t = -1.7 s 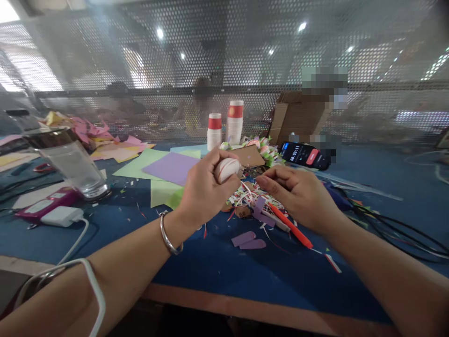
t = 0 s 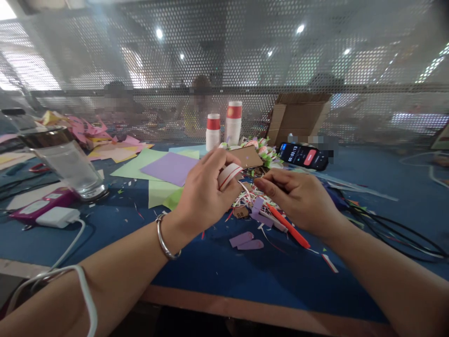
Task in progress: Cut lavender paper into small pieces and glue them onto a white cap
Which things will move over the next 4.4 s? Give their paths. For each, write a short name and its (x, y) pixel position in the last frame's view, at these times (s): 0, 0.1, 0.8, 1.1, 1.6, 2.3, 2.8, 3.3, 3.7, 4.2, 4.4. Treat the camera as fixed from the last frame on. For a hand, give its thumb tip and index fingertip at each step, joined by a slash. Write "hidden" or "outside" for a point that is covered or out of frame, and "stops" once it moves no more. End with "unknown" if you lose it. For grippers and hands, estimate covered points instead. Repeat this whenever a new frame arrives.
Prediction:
white paper cup base (cap): (230, 176) (231, 176) (228, 179) (231, 180) (232, 181) (236, 185) (239, 188) (241, 188) (238, 178) (238, 180) (243, 180)
small metal scissors: (253, 178) (252, 177) (253, 177) (254, 177) (254, 176) (256, 178) (257, 178) (260, 177) (261, 166) (258, 167) (257, 168)
left hand: (232, 180)/(238, 170) (233, 180)/(239, 170) (244, 176)/(233, 169) (246, 177)/(236, 170) (247, 178)/(238, 170) (251, 182)/(241, 175) (256, 183)/(241, 178) (258, 184)/(240, 178) (254, 182)/(237, 171) (250, 183)/(245, 170) (256, 190)/(247, 180)
right hand: (254, 181)/(266, 197) (254, 180)/(266, 197) (255, 181)/(265, 193) (256, 181)/(263, 192) (255, 182)/(264, 191) (255, 185)/(261, 192) (257, 182)/(263, 194) (257, 183)/(265, 197) (262, 170)/(272, 189) unknown

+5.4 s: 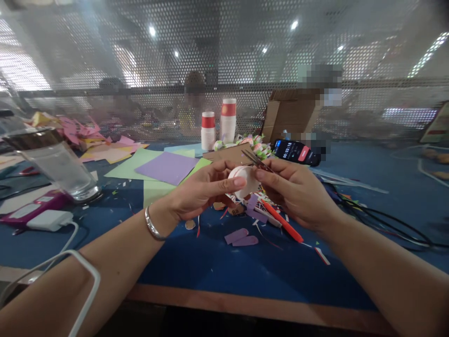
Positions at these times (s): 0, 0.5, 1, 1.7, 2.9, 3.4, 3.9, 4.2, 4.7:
white paper cup base (cap): (243, 181) (229, 167) (223, 162) (226, 165) (225, 164) (227, 176) (223, 169) (226, 169) (230, 167)
small metal scissors: (255, 160) (253, 162) (247, 168) (247, 170) (246, 171) (251, 167) (247, 172) (249, 171) (250, 168)
left hand: (249, 180)/(246, 177) (243, 178)/(230, 165) (237, 176)/(222, 161) (235, 178)/(229, 164) (219, 169)/(228, 168) (233, 176)/(230, 177) (229, 178)/(230, 168) (232, 174)/(235, 165) (249, 186)/(236, 152)
right hand: (252, 171)/(253, 178) (259, 162)/(258, 180) (253, 166)/(258, 190) (250, 170)/(265, 192) (246, 172)/(267, 193) (253, 167)/(263, 187) (248, 175)/(262, 190) (249, 172)/(269, 191) (251, 170)/(271, 190)

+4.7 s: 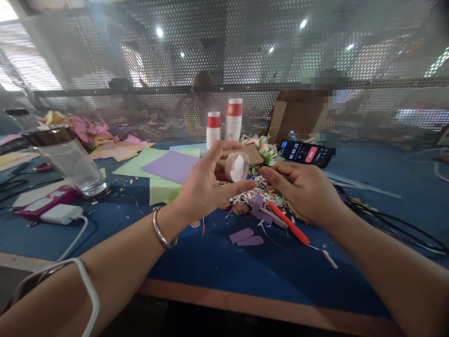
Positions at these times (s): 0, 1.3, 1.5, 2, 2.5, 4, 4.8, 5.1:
left hand: (256, 185)/(243, 151) (238, 191)/(242, 155) (239, 191)/(243, 156) (238, 191)/(241, 158) (239, 191)/(244, 159) (232, 178)/(239, 160) (240, 188)/(241, 150) (240, 189)/(242, 152)

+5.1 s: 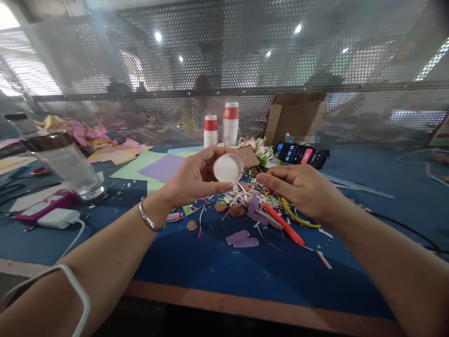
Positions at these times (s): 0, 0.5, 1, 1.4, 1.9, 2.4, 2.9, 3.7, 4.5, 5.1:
white paper cup base (cap): (228, 168) (227, 170) (226, 170) (228, 176) (227, 177) (226, 178) (227, 178) (229, 177) (226, 178) (223, 178)
small metal scissors: (256, 172) (255, 173) (255, 170) (254, 175) stops
left hand: (234, 192)/(236, 156) (232, 192)/(235, 156) (232, 192)/(235, 158) (234, 197)/(242, 165) (233, 197)/(242, 166) (232, 198)/(240, 168) (234, 199)/(241, 168) (235, 197)/(242, 163) (231, 195)/(243, 165) (230, 182)/(236, 166)
right hand: (255, 175)/(277, 194) (254, 176)/(278, 194) (255, 174)/(279, 192) (251, 178)/(278, 195) (251, 179)/(278, 196) (250, 180)/(277, 197) (248, 181)/(272, 199) (249, 180)/(275, 198) stops

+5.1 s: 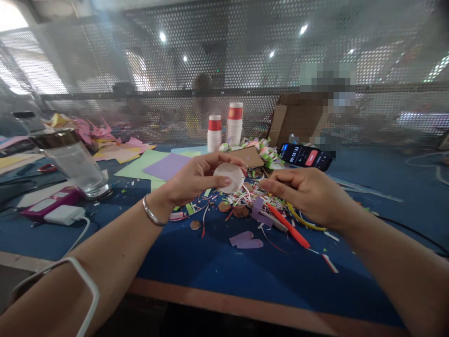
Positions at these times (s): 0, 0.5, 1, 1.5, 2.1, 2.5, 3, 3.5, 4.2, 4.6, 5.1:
white paper cup base (cap): (229, 178) (235, 180) (242, 191) (246, 197) (245, 199) (246, 191) (236, 177) (241, 182) (243, 187) stops
small metal scissors: (259, 179) (267, 176) (262, 183) (265, 179) (258, 180) (265, 171) (259, 174) (256, 176) (257, 181) stops
left hand: (236, 183)/(242, 167) (245, 182)/(243, 162) (250, 196)/(252, 181) (252, 198)/(255, 185) (259, 202)/(252, 185) (256, 194)/(248, 177) (243, 171)/(234, 165) (248, 175)/(239, 169) (248, 180)/(240, 174) (248, 183)/(239, 176) (250, 184)/(240, 177)
right hand: (258, 182)/(279, 200) (255, 183)/(266, 190) (247, 195)/(257, 202) (257, 197)/(267, 204) (254, 190)/(270, 203) (257, 179)/(267, 193) (256, 176)/(265, 189) (256, 180)/(264, 191) (256, 185)/(269, 196) (254, 185)/(268, 197) (255, 185)/(272, 198)

